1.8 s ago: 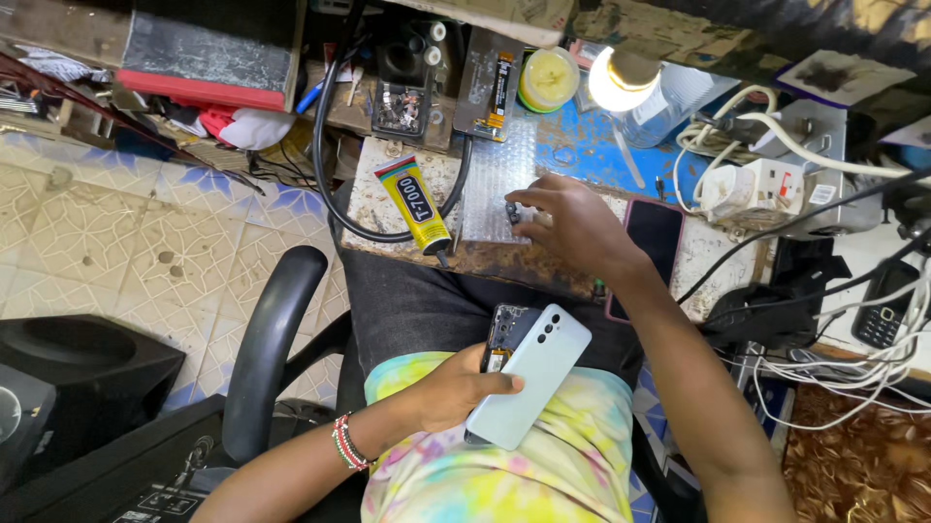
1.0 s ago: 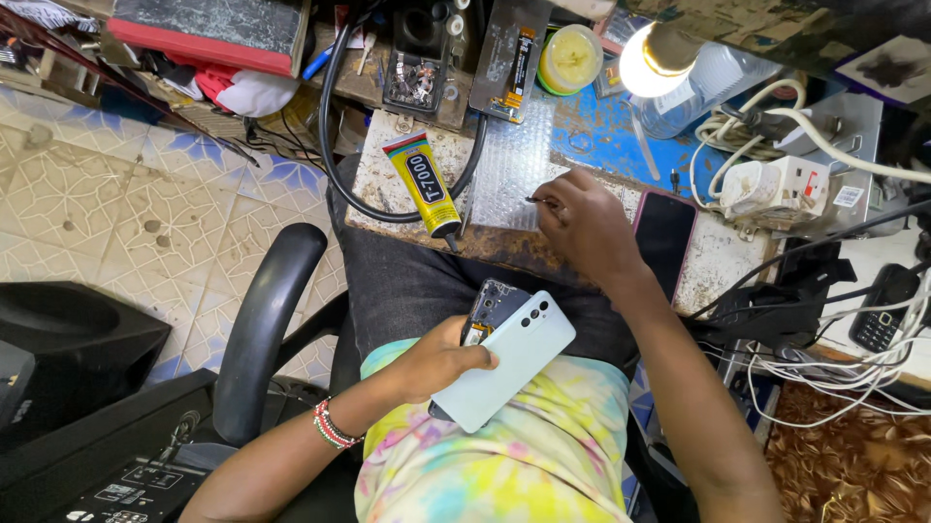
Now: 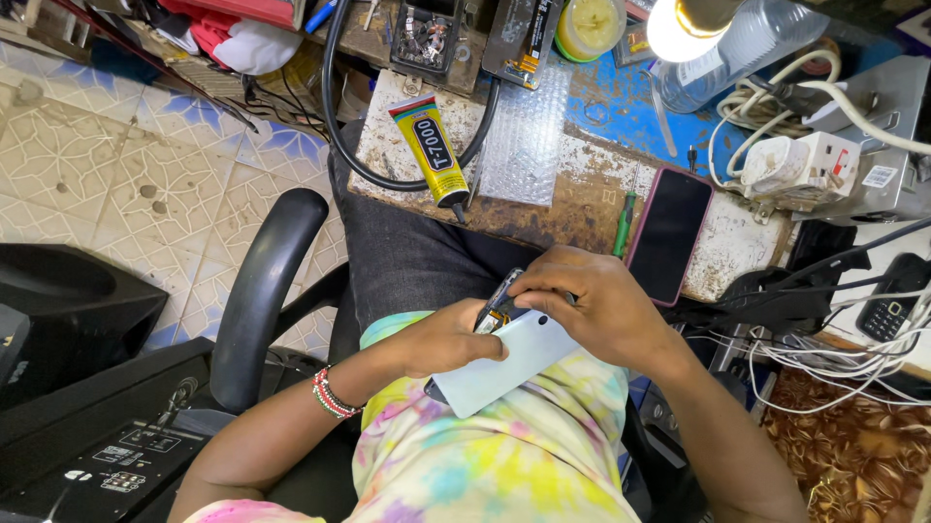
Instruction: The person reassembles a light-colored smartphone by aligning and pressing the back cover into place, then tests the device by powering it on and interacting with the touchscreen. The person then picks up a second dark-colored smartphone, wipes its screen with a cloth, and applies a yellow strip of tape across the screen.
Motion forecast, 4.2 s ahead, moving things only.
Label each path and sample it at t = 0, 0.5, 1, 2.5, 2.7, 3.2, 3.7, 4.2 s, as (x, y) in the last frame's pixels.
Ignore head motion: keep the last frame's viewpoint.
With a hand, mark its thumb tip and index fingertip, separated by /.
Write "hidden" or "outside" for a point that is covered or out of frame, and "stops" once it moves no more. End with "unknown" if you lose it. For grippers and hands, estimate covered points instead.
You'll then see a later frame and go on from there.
smartphone body: (498, 311) (497, 315) (500, 317) (515, 347) (516, 349) (519, 349) (524, 351) (527, 350)
light blue phone back cover: (505, 363) (505, 369) (507, 370) (514, 403) (515, 405) (515, 407) (518, 408) (523, 407)
left hand: (502, 354)/(514, 351) (503, 357)/(514, 357) (506, 363)/(512, 365) (513, 401)/(517, 402) (513, 402)/(515, 407) (515, 405)/(518, 408) stops
right hand: (520, 301)/(504, 297) (519, 303)/(515, 289) (524, 310)/(528, 291) (524, 346)/(510, 332) (524, 353)/(512, 337) (529, 352)/(514, 340) (545, 346)/(541, 359) (559, 338)/(535, 351)

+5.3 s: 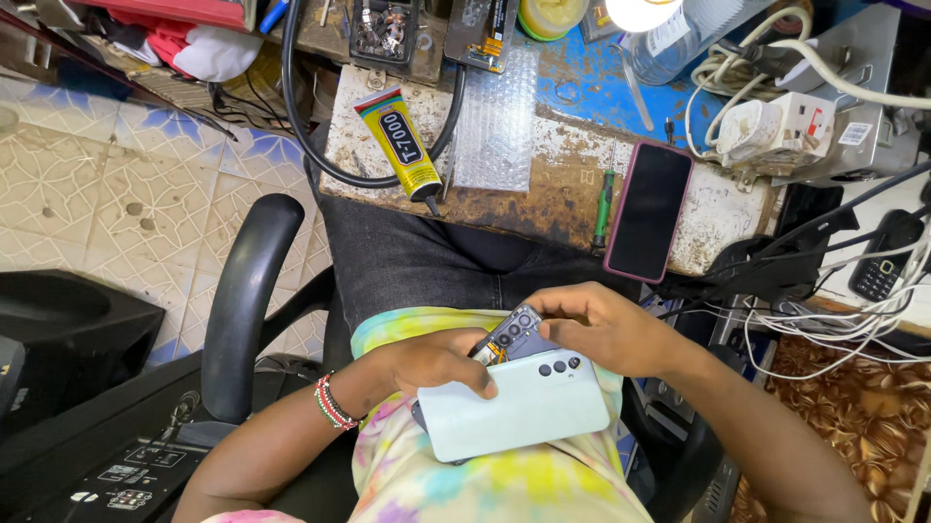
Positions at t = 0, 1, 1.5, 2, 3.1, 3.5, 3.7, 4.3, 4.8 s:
right hand: (531, 334)/(519, 355) (536, 336)/(519, 357) (532, 329)/(529, 348) (539, 334)/(518, 344) (525, 327)/(519, 346) (525, 318)/(517, 334) (529, 314)/(511, 328) (526, 313)/(506, 325) (542, 314)/(511, 311)

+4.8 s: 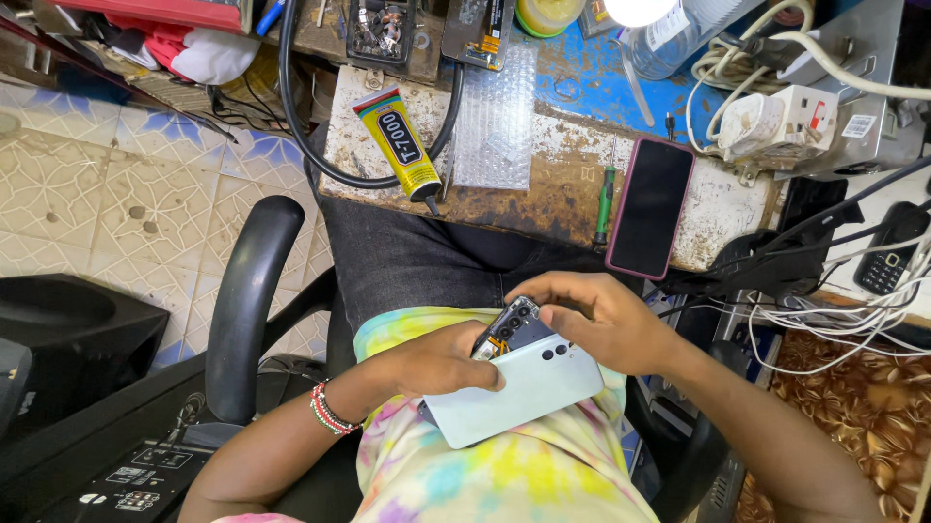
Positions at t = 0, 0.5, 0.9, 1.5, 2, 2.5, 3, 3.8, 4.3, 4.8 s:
smartphone body: (505, 334) (504, 333) (499, 338) (486, 272) (526, 216) (538, 204) (533, 226) (551, 232) (562, 239) (563, 248)
light blue phone back cover: (514, 391) (511, 392) (509, 393) (509, 318) (567, 256) (586, 232) (579, 226) (556, 234) (564, 240) (564, 250)
left hand: (502, 390)/(511, 393) (506, 387)/(514, 387) (508, 383)/(522, 380) (499, 321)/(495, 312) (551, 263)/(557, 261) (566, 232)/(578, 203) (493, 201)/(556, 173) (546, 219)/(584, 200) (570, 221)/(611, 207) (559, 220)/(607, 212)
right hand: (542, 312)/(512, 309) (511, 330)/(501, 314) (503, 323)/(506, 313) (524, 374)/(585, 278) (532, 351)/(639, 252) (556, 323)/(644, 243) (567, 323)/(643, 239) (545, 333)/(623, 245) (538, 331)/(609, 260) (589, 310)/(614, 254)

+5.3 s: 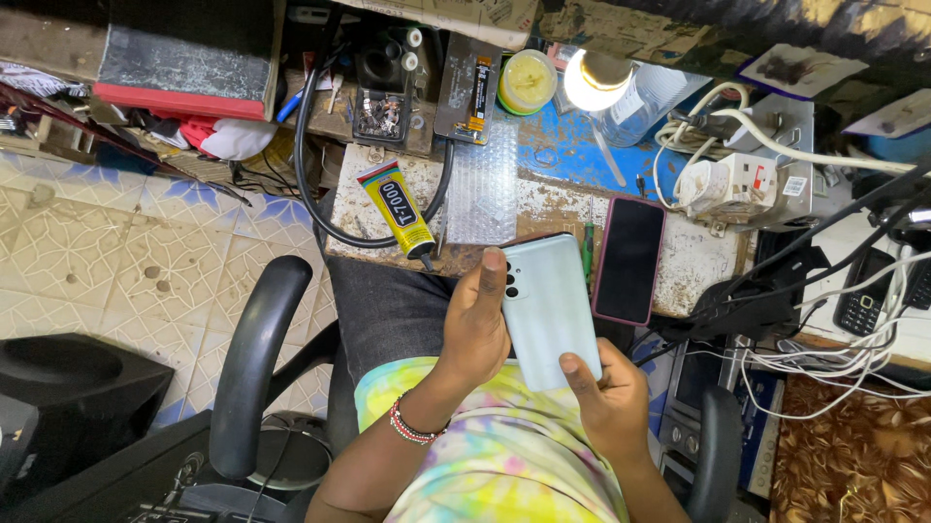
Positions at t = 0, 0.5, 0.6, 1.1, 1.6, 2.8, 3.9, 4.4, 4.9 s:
smartphone body: (550, 311) (545, 313) (546, 313) (541, 320) (542, 319) (542, 335) (540, 343) (542, 344) (552, 355)
left hand: (494, 261)/(540, 268) (489, 261)/(538, 266) (489, 259)/(536, 266) (518, 288)/(542, 263) (521, 281)/(555, 263) (538, 297)/(555, 280) (548, 326)/(551, 310) (547, 334)/(552, 315) (530, 301)/(583, 292)
right hand: (569, 365)/(566, 374) (587, 368)/(570, 384) (591, 365)/(590, 399) (586, 371)/(569, 379) (577, 370)/(565, 376) (567, 358)/(563, 338) (563, 371)/(559, 348) (562, 374)/(562, 342) (583, 352)/(566, 356)

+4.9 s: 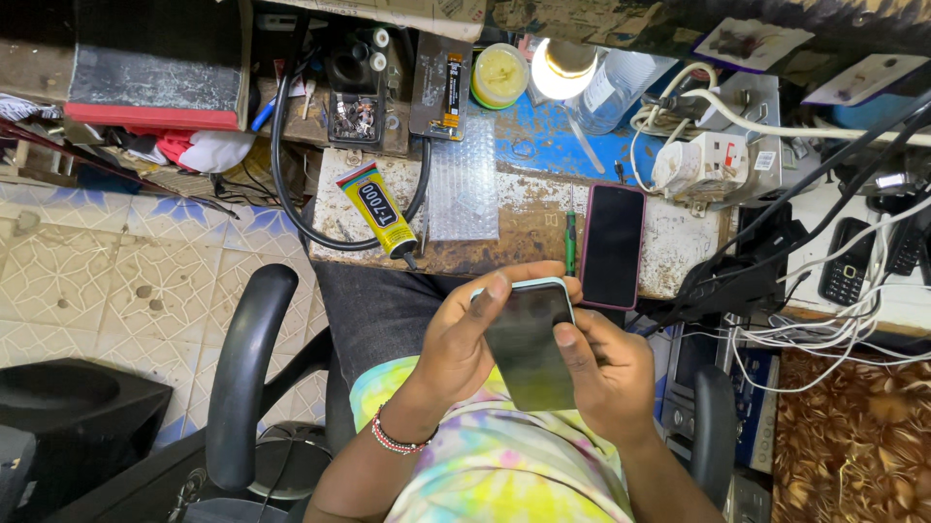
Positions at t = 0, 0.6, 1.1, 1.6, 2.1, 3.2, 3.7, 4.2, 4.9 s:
smartphone body: (532, 343) (527, 341) (524, 341) (528, 339) (512, 336) (483, 327) (491, 329) (492, 323) (486, 299)
left hand: (504, 290)/(560, 279) (481, 264)/(549, 264) (503, 283)/(543, 270) (528, 332)/(539, 315) (524, 352)/(539, 331) (402, 295)/(414, 273) (433, 311)/(450, 286) (443, 336)/(471, 285) (433, 251)/(459, 230)
right hand: (564, 338)/(549, 343) (577, 330)/(529, 326) (576, 352)/(524, 352) (547, 369)/(546, 331) (539, 366)/(542, 333) (546, 392)/(533, 354) (529, 378)/(521, 342) (537, 377)/(528, 346) (540, 370)/(543, 316)

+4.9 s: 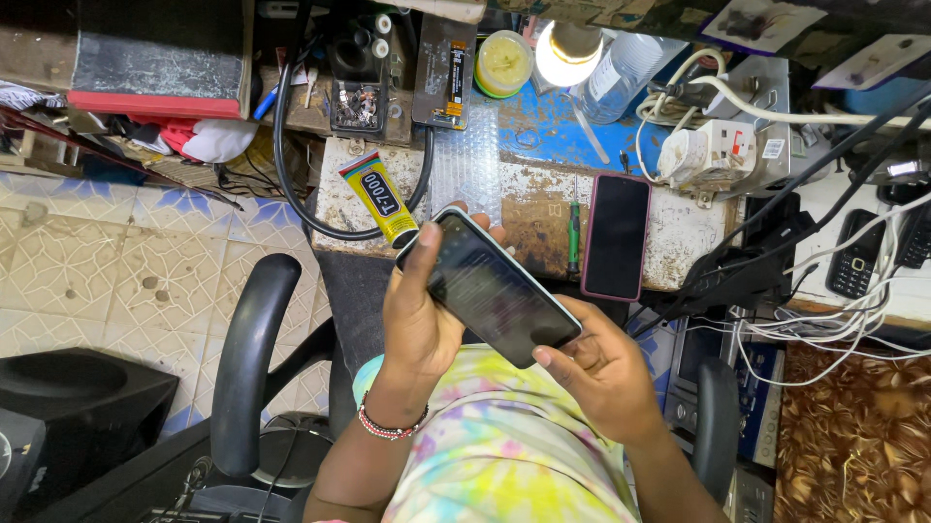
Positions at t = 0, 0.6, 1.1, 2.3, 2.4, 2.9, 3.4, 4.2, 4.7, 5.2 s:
smartphone body: (489, 289) (490, 297) (495, 297) (521, 373) (524, 373) (543, 362) (550, 362) (541, 363) (542, 362) (525, 357)
left hand: (434, 240)/(461, 220) (381, 262)/(475, 224) (442, 274)/(466, 243) (526, 387)/(540, 364) (527, 385)/(542, 364) (536, 375)/(539, 350) (543, 373)/(545, 353) (546, 374)/(552, 351) (547, 370)/(554, 355) (518, 365)/(522, 341)
right hand: (542, 361)/(546, 307) (545, 359)/(539, 315) (545, 357)/(537, 330) (547, 389)/(542, 377) (549, 388)/(541, 376) (553, 375)/(551, 351) (557, 369)/(553, 356) (560, 375)/(554, 356) (560, 373)/(549, 356) (548, 370)/(540, 352)

